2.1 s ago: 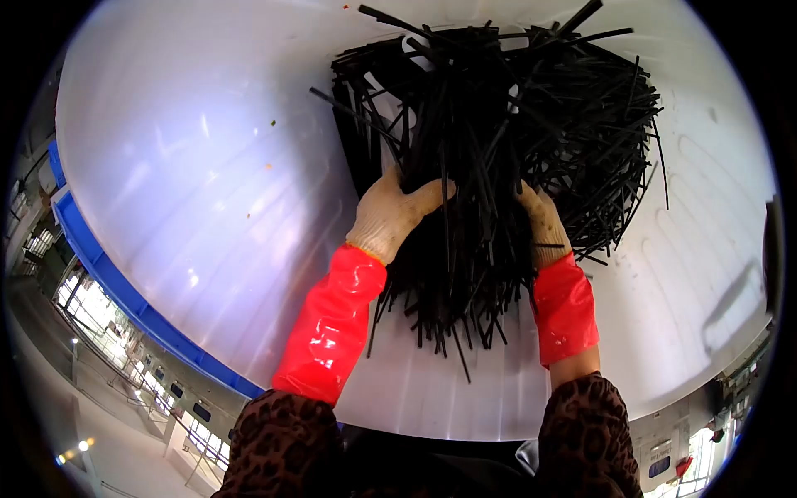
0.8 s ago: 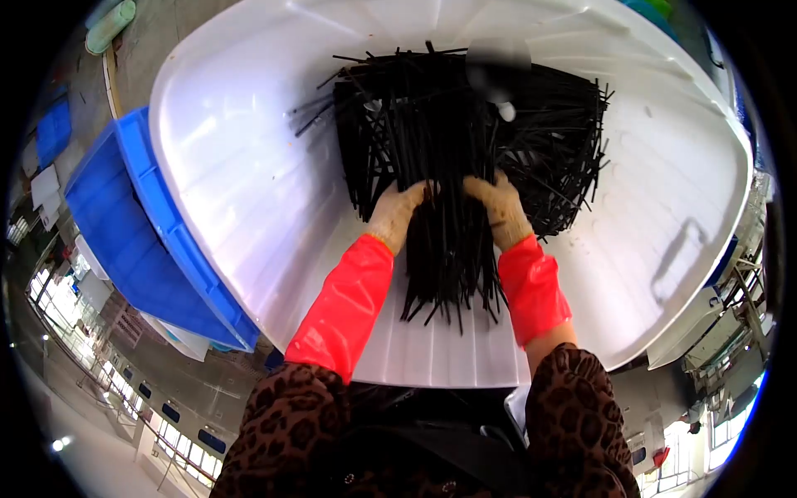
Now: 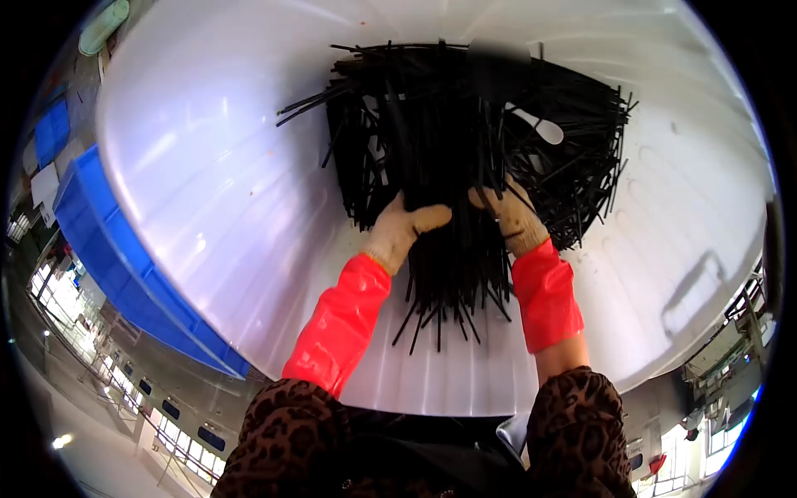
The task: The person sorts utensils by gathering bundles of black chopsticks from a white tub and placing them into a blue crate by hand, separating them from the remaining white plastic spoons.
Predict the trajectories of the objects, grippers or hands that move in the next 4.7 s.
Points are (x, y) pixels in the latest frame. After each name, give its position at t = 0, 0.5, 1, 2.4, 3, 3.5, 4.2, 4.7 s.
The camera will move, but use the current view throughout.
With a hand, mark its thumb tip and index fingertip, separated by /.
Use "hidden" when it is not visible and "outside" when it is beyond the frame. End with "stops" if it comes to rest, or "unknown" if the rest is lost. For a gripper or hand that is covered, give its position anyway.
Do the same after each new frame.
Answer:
bundle of black chopsticks: (448, 205) (455, 268) (449, 224) (303, 470) (75, 340) hidden hidden hidden
bundle of black chopsticks: hidden hidden hidden hidden hidden (403, 303) (477, 181) (424, 185)
left hand: (445, 226)/(439, 200) (446, 308)/(439, 257) (438, 232)/(447, 212) (299, 487)/(307, 458) (80, 341)/(80, 319) (157, 425)/(144, 386) (358, 178)/(333, 182) (372, 202)/(369, 178)
right hand: (485, 213)/(468, 193) (475, 293)/(474, 254) (469, 219)/(474, 187) (307, 492)/(319, 470) (80, 360)/(63, 322) (382, 383)/(374, 355) (585, 172)/(602, 153) (468, 202)/(493, 171)

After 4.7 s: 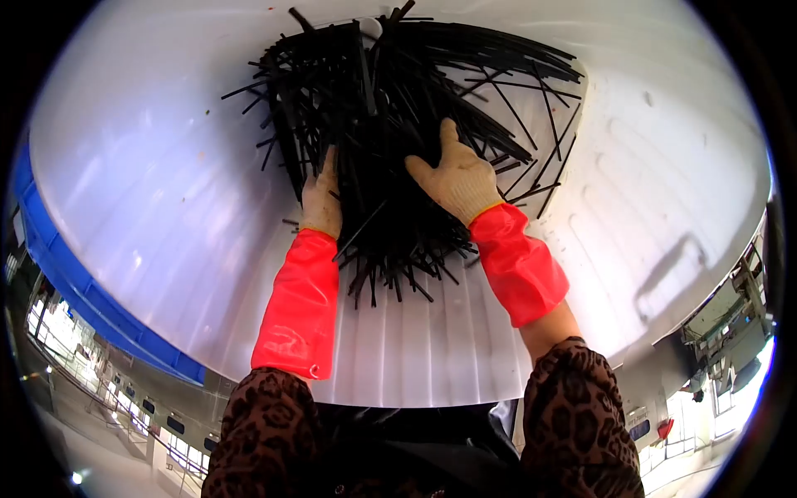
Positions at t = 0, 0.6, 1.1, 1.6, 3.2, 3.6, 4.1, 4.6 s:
bundle of black chopsticks: (380, 162) (382, 160) (386, 190) (405, 213) (414, 176) (426, 193) (433, 182) (426, 138)
left hand: (333, 186)/(329, 163) (318, 193)/(303, 172) (333, 216)/(353, 186) (376, 220)/(375, 196) (403, 174)/(392, 163) (398, 186)/(398, 160) (421, 211)/(411, 185) (410, 162)/(402, 146)
right hand: (424, 173)/(450, 140) (496, 142)/(513, 121) (426, 196)/(462, 158) (450, 227)/(450, 217) (433, 180)/(445, 164) (456, 197)/(463, 176) (443, 198)/(446, 180) (450, 166)/(429, 142)

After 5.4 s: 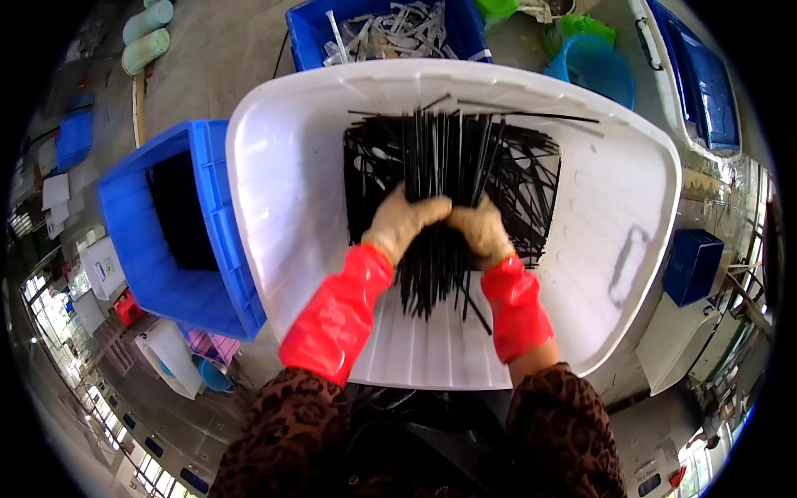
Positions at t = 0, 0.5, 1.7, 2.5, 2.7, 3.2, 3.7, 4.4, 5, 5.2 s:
bundle of black chopsticks: (443, 205) (441, 194) (84, 313) hidden hidden hidden hidden hidden hidden hidden
bundle of black chopsticks: hidden hidden hidden (423, 206) (423, 206) (422, 199) (404, 196) (418, 205) (403, 197) (407, 196)
left hand: (449, 217)/(437, 201) (443, 210)/(439, 192) (88, 337)/(83, 312) (158, 324)/(157, 306) (307, 289)/(311, 277) (360, 208)/(337, 208) (372, 208)/(357, 210) (366, 208)/(356, 208) (378, 208)/(376, 208) (378, 209)/(367, 209)
right hand: (442, 223)/(449, 204) (453, 217)/(445, 207) (86, 315)/(83, 281) (223, 340)/(211, 316) (390, 264)/(394, 242) (479, 164)/(491, 141) (433, 231)/(442, 210) (506, 238)/(523, 231) (415, 239)/(411, 226) (432, 211)/(432, 197)

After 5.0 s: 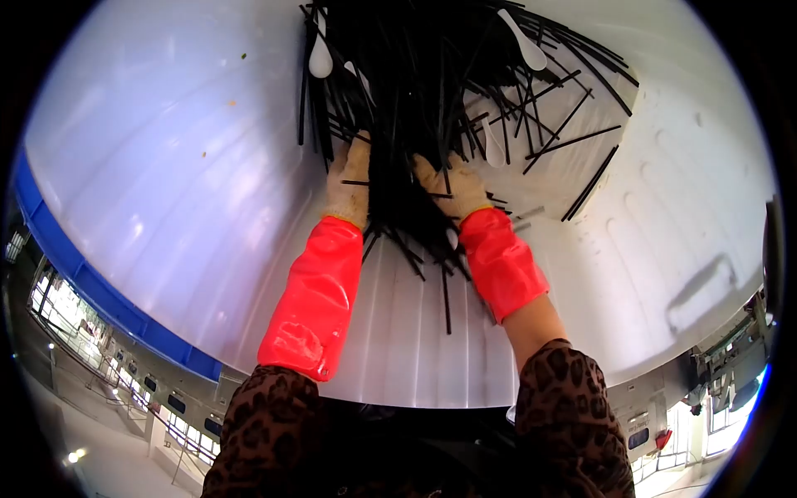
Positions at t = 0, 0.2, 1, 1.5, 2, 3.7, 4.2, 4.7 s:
bundle of black chopsticks: (405, 124) (411, 125) (405, 136) (402, 148) (436, 175) (452, 222) (459, 224) (433, 245)
left hand: (364, 151)/(362, 146) (363, 156)/(348, 150) (347, 155)/(335, 151) (360, 174)/(362, 156) (417, 228)/(424, 212) (461, 309)/(444, 240) (465, 313)/(449, 234) (412, 345)/(406, 275)
right hand: (425, 195)/(419, 173) (456, 159)/(455, 134) (466, 182)/(482, 167) (438, 173)/(464, 134) (451, 210)/(445, 191) (473, 287)/(472, 254) (489, 276)/(468, 258) (453, 318)/(449, 286)

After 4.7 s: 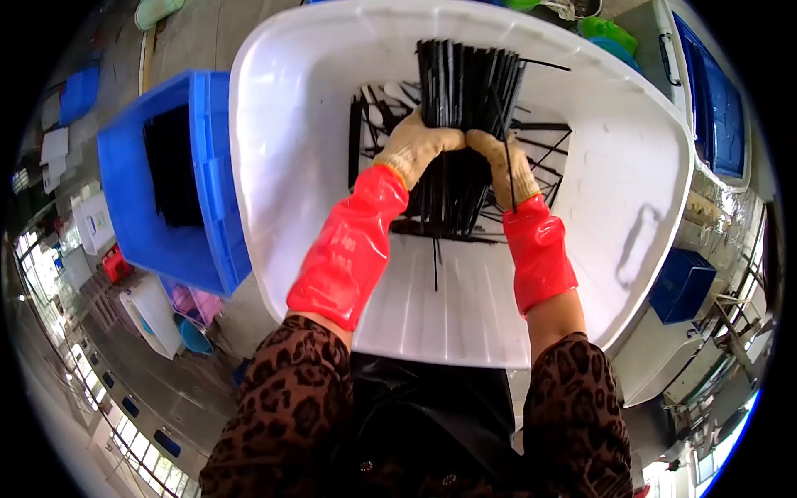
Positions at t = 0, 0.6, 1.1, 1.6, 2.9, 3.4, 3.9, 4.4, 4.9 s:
white plastic tub: (458, 177) (458, 177) (458, 177) (458, 177) (518, 126) (501, 130) (514, 117) (516, 86) (484, 107)
bundle of black chopsticks: (461, 137) (437, 177) (67, 123) (188, 169) hidden hidden hidden hidden hidden
left hand: (460, 142)/(453, 128) (433, 202)/(426, 182) (76, 148)/(71, 131) (184, 168)/(174, 157) (581, 400)/(592, 357) (551, 418)/(584, 376) (514, 392)/(530, 345) (235, 246)/(252, 163) (259, 215)/(259, 204)
right hand: (477, 145)/(473, 133) (449, 195)/(451, 179) (55, 110)/(77, 97) (189, 189)/(213, 171) (607, 341)/(601, 330) (583, 340)/(579, 327) (595, 351)/(600, 334) (666, 324)/(650, 314) (603, 312)/(583, 307)

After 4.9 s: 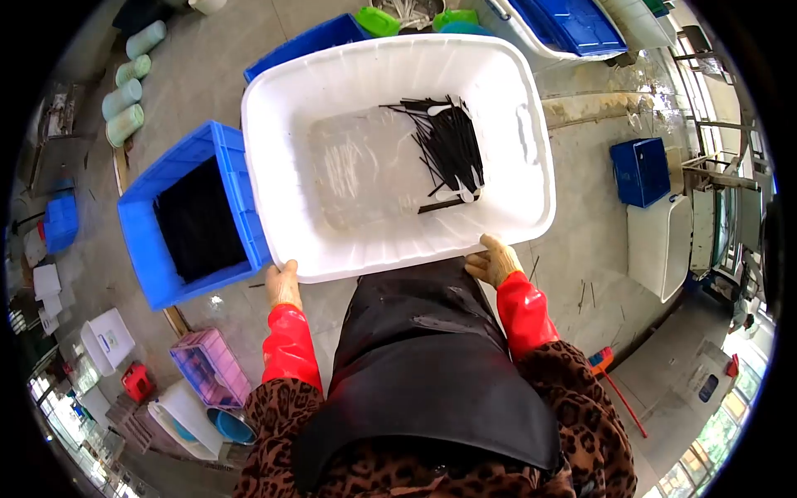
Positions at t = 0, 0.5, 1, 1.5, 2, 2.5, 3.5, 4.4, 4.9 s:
white plastic tub: (394, 164) (393, 185) stops
bundle of black chopsticks: (448, 147) (448, 147) (441, 161) (422, 168) (423, 172) (416, 176) (415, 202) (423, 221) (412, 196)
left hand: (293, 265)/(289, 264) (396, 166)/(393, 174) (406, 157)/(407, 166) (408, 153)/(407, 163) (404, 151)/(403, 160) (406, 153)/(396, 164) (400, 161)/(395, 163) (419, 201)/(416, 201) (388, 202)/(382, 199)
right hand: (490, 242)/(483, 248) (469, 137)/(479, 138) (442, 144)/(453, 140) (423, 125)/(421, 116) (424, 138)/(428, 136) (453, 155)/(465, 160) (405, 163)/(401, 165) (432, 218)/(424, 219) (401, 213)/(393, 208)

